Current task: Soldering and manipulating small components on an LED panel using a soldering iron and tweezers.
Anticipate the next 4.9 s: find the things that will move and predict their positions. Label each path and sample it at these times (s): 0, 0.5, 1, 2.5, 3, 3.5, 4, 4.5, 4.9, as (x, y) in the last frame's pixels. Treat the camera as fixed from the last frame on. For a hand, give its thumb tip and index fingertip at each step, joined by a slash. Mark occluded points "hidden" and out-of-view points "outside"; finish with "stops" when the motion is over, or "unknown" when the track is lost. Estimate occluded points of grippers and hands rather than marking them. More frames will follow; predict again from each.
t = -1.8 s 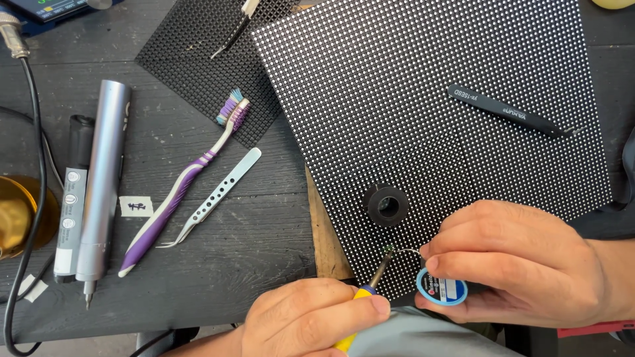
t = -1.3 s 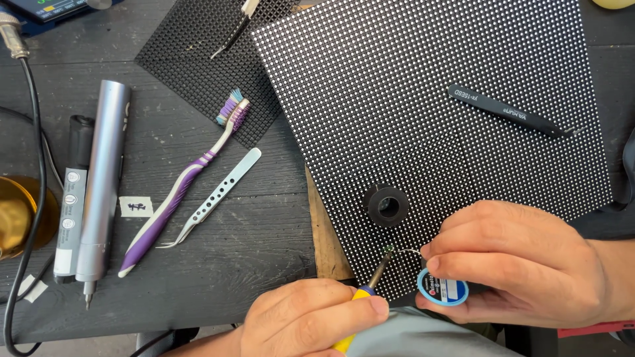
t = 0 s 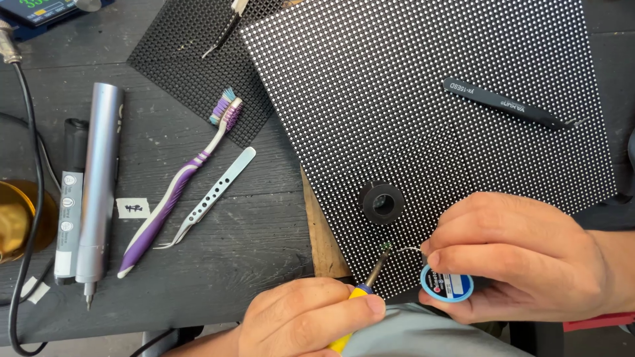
yellow and blue soldering iron: (358, 295) (358, 296) (356, 301) outside outside outside outside (353, 338) (358, 331)
blue spool of solder wire: (446, 283) (449, 285) (453, 287) (521, 25) stops
black tweezers: (508, 105) (508, 105) (508, 105) (508, 105) (517, 130) (582, 142) (581, 282) (500, 247) (481, 231)
left hand: (331, 356)/(371, 305) (333, 354)/(370, 308) (337, 356)/(371, 312) outside outside outside outside (364, 334)/(375, 343) (374, 323)/(381, 336)

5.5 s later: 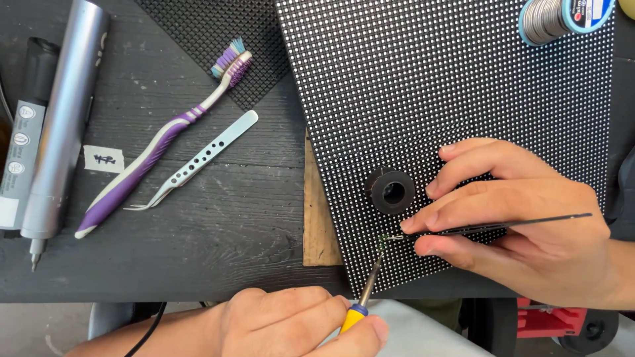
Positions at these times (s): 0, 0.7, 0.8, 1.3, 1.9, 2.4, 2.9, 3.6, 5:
yellow and blue soldering iron: (353, 318) (357, 315) (357, 314) (359, 314) (359, 314) (358, 315) (360, 314) (372, 308) (379, 304)
black tweezers: (493, 226) (502, 227) (503, 226) (502, 229) (503, 234) (504, 228) (514, 220) (521, 215) (525, 219)
left hand: (369, 315)/(378, 328) (370, 311)/(379, 325) (372, 311)/(380, 324) (357, 321)/(377, 324) (362, 321)/(378, 323) (370, 315)/(384, 323) (364, 317)/(380, 322) (377, 315)/(393, 322) (384, 308)/(404, 310)
right hand: (426, 251)/(429, 221) (430, 256)/(434, 225) (430, 257)/(434, 225) (427, 257)/(432, 228) (428, 261)/(432, 231) (432, 257)/(433, 230) (435, 252)/(439, 216) (439, 249)/(438, 220) (442, 254)/(441, 224)

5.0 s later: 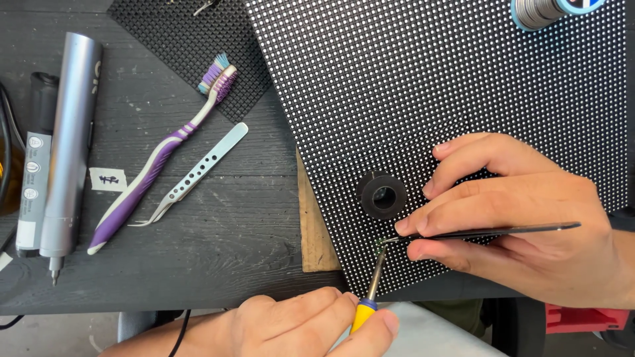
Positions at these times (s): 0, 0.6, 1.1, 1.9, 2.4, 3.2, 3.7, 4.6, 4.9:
left hand: (370, 317)/(386, 320) (362, 321)/(380, 326) (357, 319)/(380, 327) (359, 318)/(379, 329) (359, 316)/(378, 326) (355, 318)/(380, 327) (366, 317)/(382, 327) stops

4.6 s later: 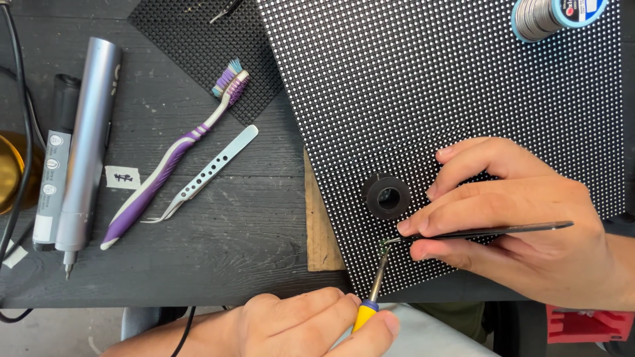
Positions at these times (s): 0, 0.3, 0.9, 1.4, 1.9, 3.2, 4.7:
left hand: (371, 314)/(386, 321) (367, 314)/(386, 317) (372, 312)/(387, 314) (374, 310)/(387, 312) (369, 309)/(385, 311) (369, 310)/(382, 317) (371, 306)/(381, 309)

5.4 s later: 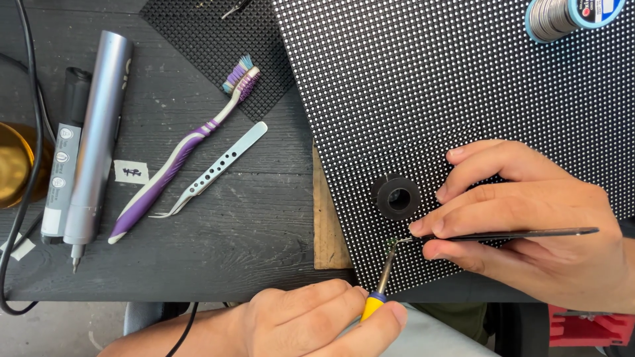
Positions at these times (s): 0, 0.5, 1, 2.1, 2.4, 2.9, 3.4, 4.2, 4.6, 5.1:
yellow and blue soldering iron: (373, 305) (367, 317) (369, 311) (371, 303) (369, 308) (373, 303) (371, 306) (373, 305) (373, 303) (364, 315)
left hand: (387, 311)/(392, 311) (375, 317)/(388, 324) (386, 310)/(388, 316) (383, 309)/(392, 308) (387, 309)/(391, 315) (383, 309)/(393, 307) (385, 305)/(392, 310) (383, 309)/(393, 310) (384, 306)/(394, 308) (379, 312)/(388, 322)

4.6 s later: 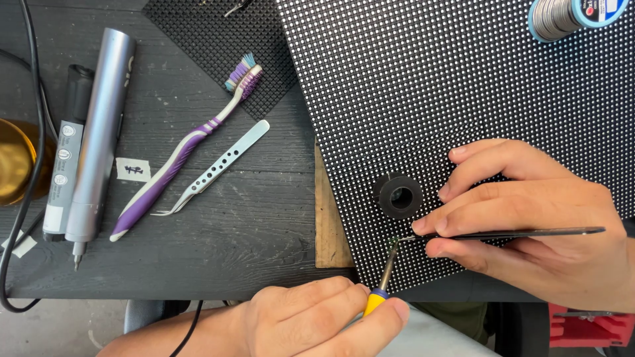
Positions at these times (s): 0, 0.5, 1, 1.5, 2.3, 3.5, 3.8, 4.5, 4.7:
yellow and blue soldering iron: (375, 301) (366, 313) (365, 315) (365, 316) outside hidden hidden hidden hidden
black tweezers: (505, 234) (505, 234) (506, 236) (502, 236) (584, 250) (529, 288) (533, 288) (575, 278) (566, 323)
left hand: (386, 305)/(396, 307) (381, 310)/(390, 320) (382, 316)/(386, 323) (382, 314)/(387, 327) unknown
right hand: (440, 255)/(437, 232) (441, 256)/(438, 233) (443, 258)/(435, 234) (443, 260)/(437, 236) (492, 274)/(480, 249) (474, 313)/(464, 288) (477, 320)/(468, 291) (554, 332)/(505, 283) outside/(513, 333)

